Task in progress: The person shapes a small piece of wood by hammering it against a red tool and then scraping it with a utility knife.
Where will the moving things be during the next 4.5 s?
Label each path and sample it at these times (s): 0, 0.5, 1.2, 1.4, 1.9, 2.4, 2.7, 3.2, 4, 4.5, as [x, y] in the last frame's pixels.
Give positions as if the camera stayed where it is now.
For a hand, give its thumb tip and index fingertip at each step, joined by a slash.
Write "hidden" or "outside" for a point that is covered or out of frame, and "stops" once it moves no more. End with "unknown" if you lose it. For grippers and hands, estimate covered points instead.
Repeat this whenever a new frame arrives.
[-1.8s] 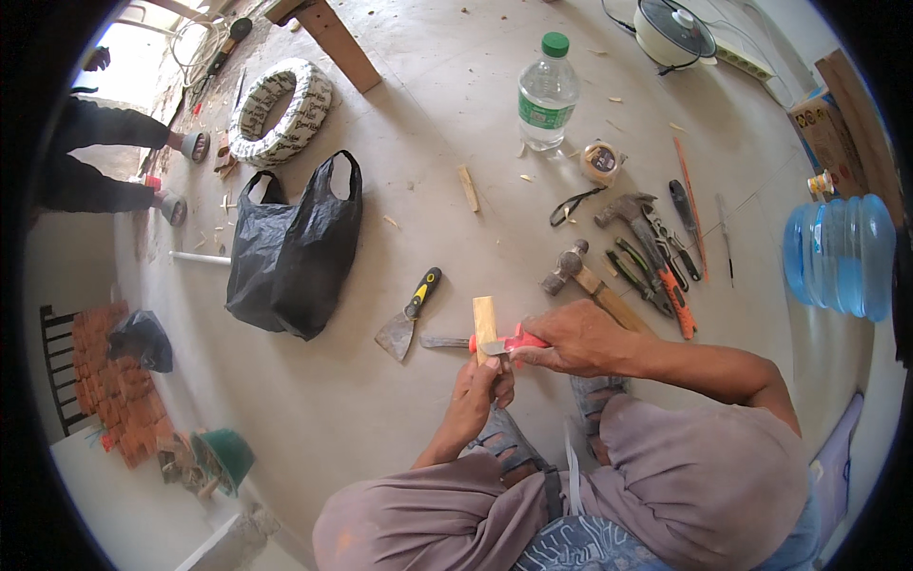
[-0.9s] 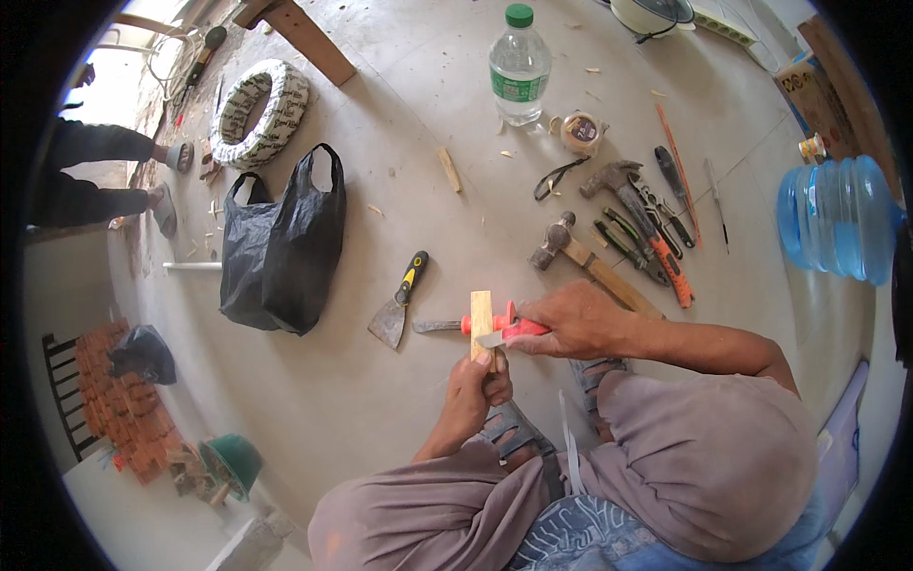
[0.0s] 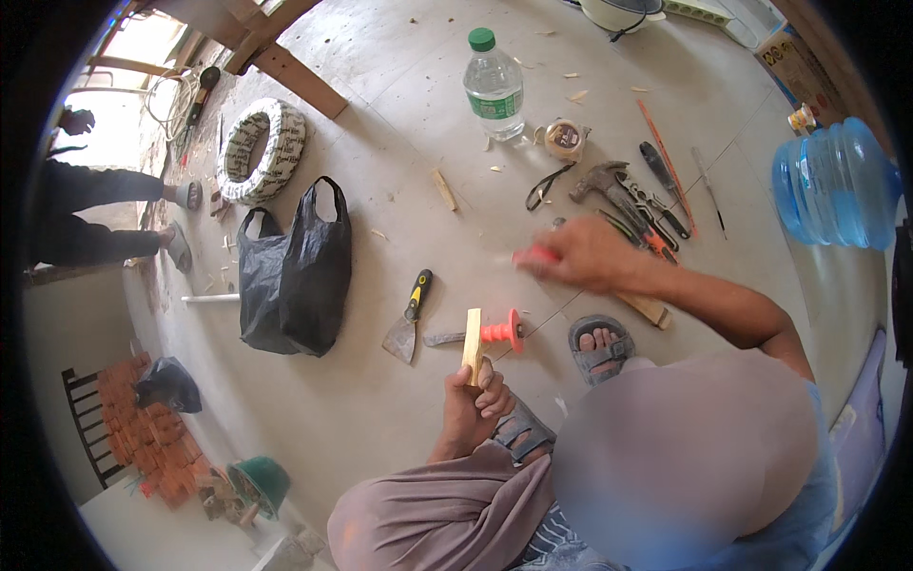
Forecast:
small pale wood piece: [472, 345] [482, 336] [490, 341] [508, 337] [502, 335] [498, 331] [498, 342] [516, 341] [483, 326] [486, 331]
red utility knife: [536, 257] [518, 337] [559, 237] [543, 280] [538, 294] [523, 320] [600, 179] [530, 285] [518, 318] [531, 322]
left hand: [464, 363]/[480, 386] [480, 356]/[499, 376] [493, 362]/[508, 379] [513, 357]/[524, 372] [517, 347]/[526, 348] [518, 347]/[518, 354] [518, 369]/[519, 373] [517, 356]/[532, 351] [496, 345]/[510, 347] [497, 356]/[511, 357]
right hand: [525, 264]/[556, 258] [513, 353]/[540, 326] [544, 240]/[565, 247] [521, 306]/[520, 298] [524, 308]/[537, 300] [517, 336]/[534, 318] [585, 193]/[580, 191] [510, 316]/[521, 324] [513, 334]/[533, 307] [526, 338]/[551, 316]

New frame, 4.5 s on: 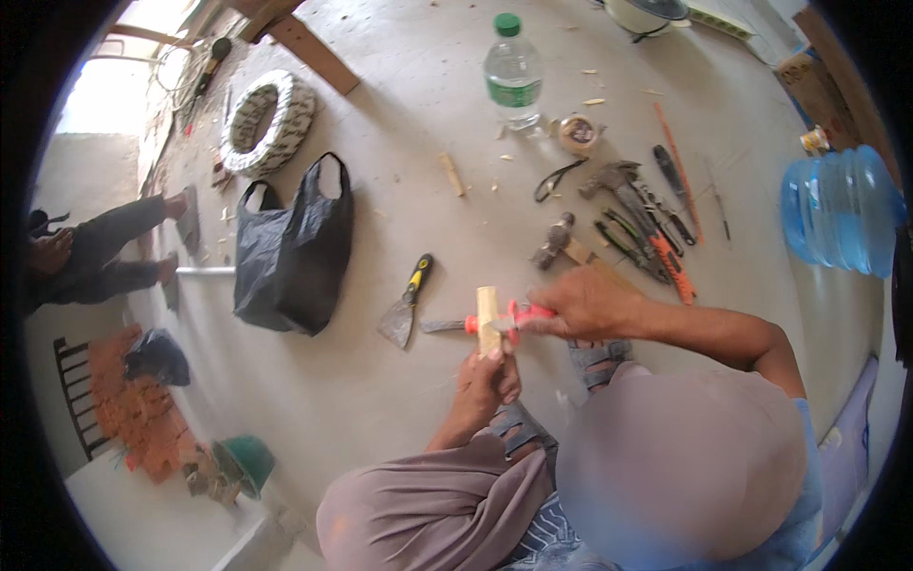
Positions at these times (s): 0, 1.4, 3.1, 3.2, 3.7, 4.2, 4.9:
small pale wood piece: [488, 320] [491, 322] [490, 332] [490, 332] [503, 338] [498, 329] [501, 345]
red utility knife: [534, 314] [529, 293] [533, 321] [523, 336] [560, 270] [536, 275] [547, 252]
left hand: [497, 346]/[511, 347] [492, 339]/[510, 349] [494, 353]/[508, 365] [494, 353]/[506, 366] [506, 360]/[517, 374] [501, 351]/[513, 366] [500, 365]/[509, 379]
right hand: [528, 329]/[554, 310] [519, 311]/[550, 287] [528, 335]/[552, 313] [515, 347]/[537, 324] [551, 275]/[574, 275] [531, 286]/[543, 270] [538, 256]/[544, 252]

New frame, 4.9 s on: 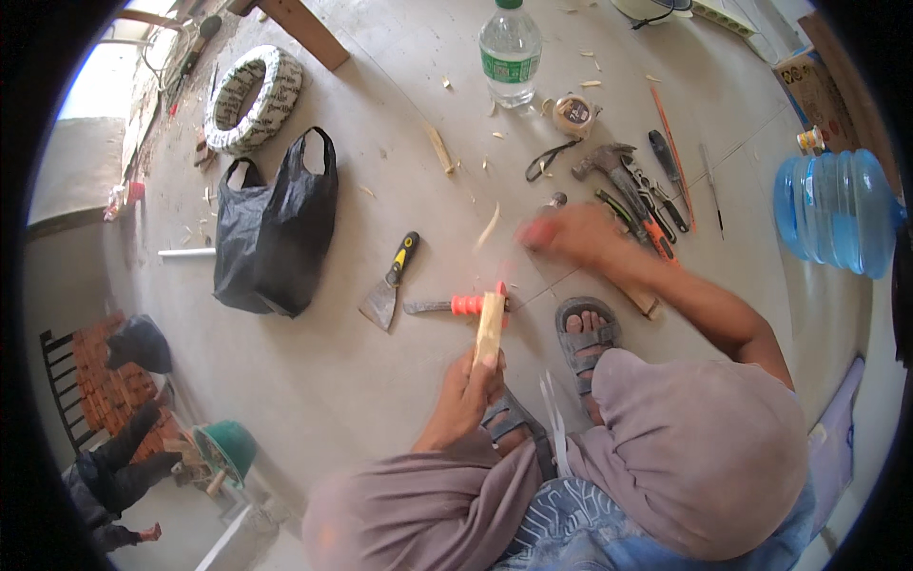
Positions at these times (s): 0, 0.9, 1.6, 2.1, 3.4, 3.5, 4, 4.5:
small pale wood piece: [489, 328] [498, 326] [504, 326] [483, 306] stops
red utility knife: [538, 233] hidden [523, 260] [516, 312] [514, 306] [515, 305] [514, 312] [517, 296]
left hand: [488, 349]/[498, 364] [500, 345]/[507, 365] [493, 331]/[519, 335] [495, 328]/[494, 316] [482, 328]/[493, 309] [489, 329]/[497, 309] [487, 323]/[497, 324] [490, 312]/[501, 314]
right hand: [528, 236]/[534, 233] [622, 156]/[625, 161] [494, 280]/[511, 299] [504, 328]/[498, 262] [500, 313]/[494, 258] [501, 318]/[495, 263] [502, 325]/[489, 281] [506, 315]/[488, 263]

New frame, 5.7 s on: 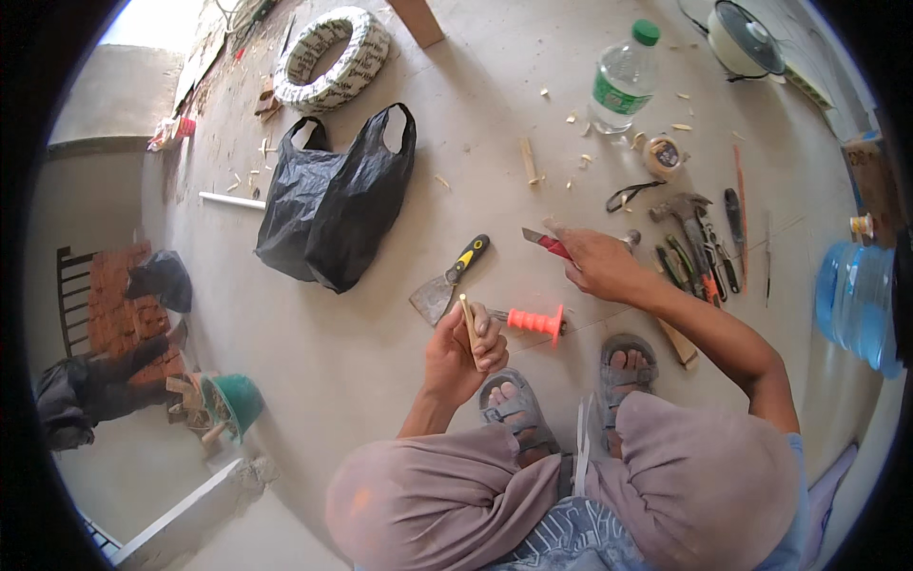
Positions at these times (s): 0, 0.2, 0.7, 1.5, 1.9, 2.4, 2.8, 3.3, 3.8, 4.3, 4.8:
small pale wood piece: [471, 331] [455, 319] [448, 282] [475, 289] [499, 306] [510, 316] [498, 336] [510, 328] [515, 350] [518, 332] [530, 337]
red utility knife: [553, 246] [534, 246] [522, 236] [522, 241] [528, 303] [547, 286] [601, 266] [547, 315] [631, 218] [553, 326] [575, 306]
left hand: [456, 303]/[477, 329] [437, 291]/[459, 328] [440, 267]/[458, 262] [481, 284]/[486, 272] [513, 323]/[509, 292] [522, 334]/[519, 299] [508, 351]/[511, 316] [521, 347]/[523, 318] [519, 363]/[527, 336] [528, 352]/[533, 326] [537, 358]/[544, 326]
right hand: [576, 262]/[559, 219] [551, 261]/[535, 228] [533, 253]/[521, 225] [520, 252]/[515, 233] [522, 318]/[550, 300] [541, 303]/[570, 283] [592, 276]/[600, 261] [540, 335]/[564, 310] [627, 228]/[622, 218] [549, 337]/[573, 317] [570, 319]/[597, 299]

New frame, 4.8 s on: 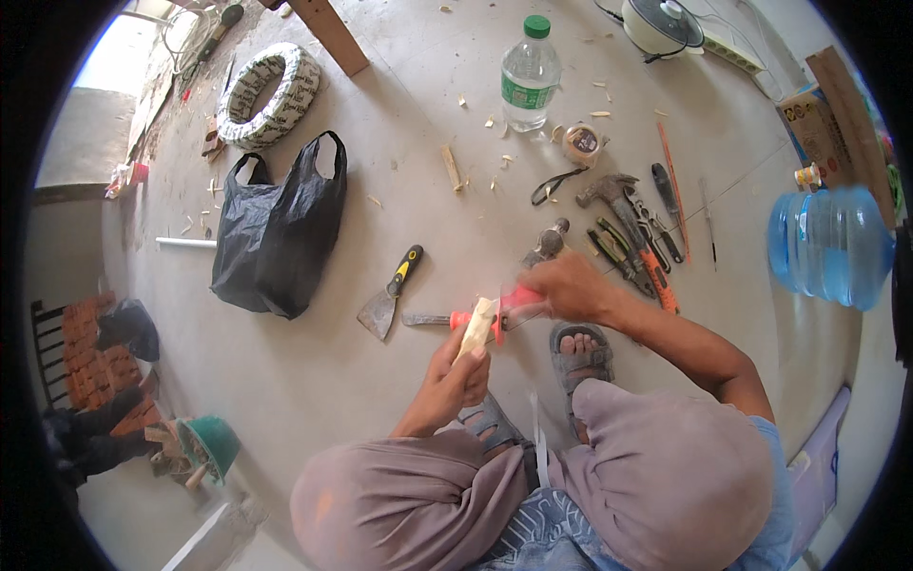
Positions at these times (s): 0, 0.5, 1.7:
small pale wood piece: [476, 330] [451, 341] [407, 289]
red utility knife: [522, 297] [549, 255] [509, 229]
left hand: [484, 349]/[491, 319] [455, 356]/[462, 323] [415, 304]/[418, 275]
right hand: [518, 309]/[544, 288] [539, 262]/[554, 258] [517, 244]/[521, 225]

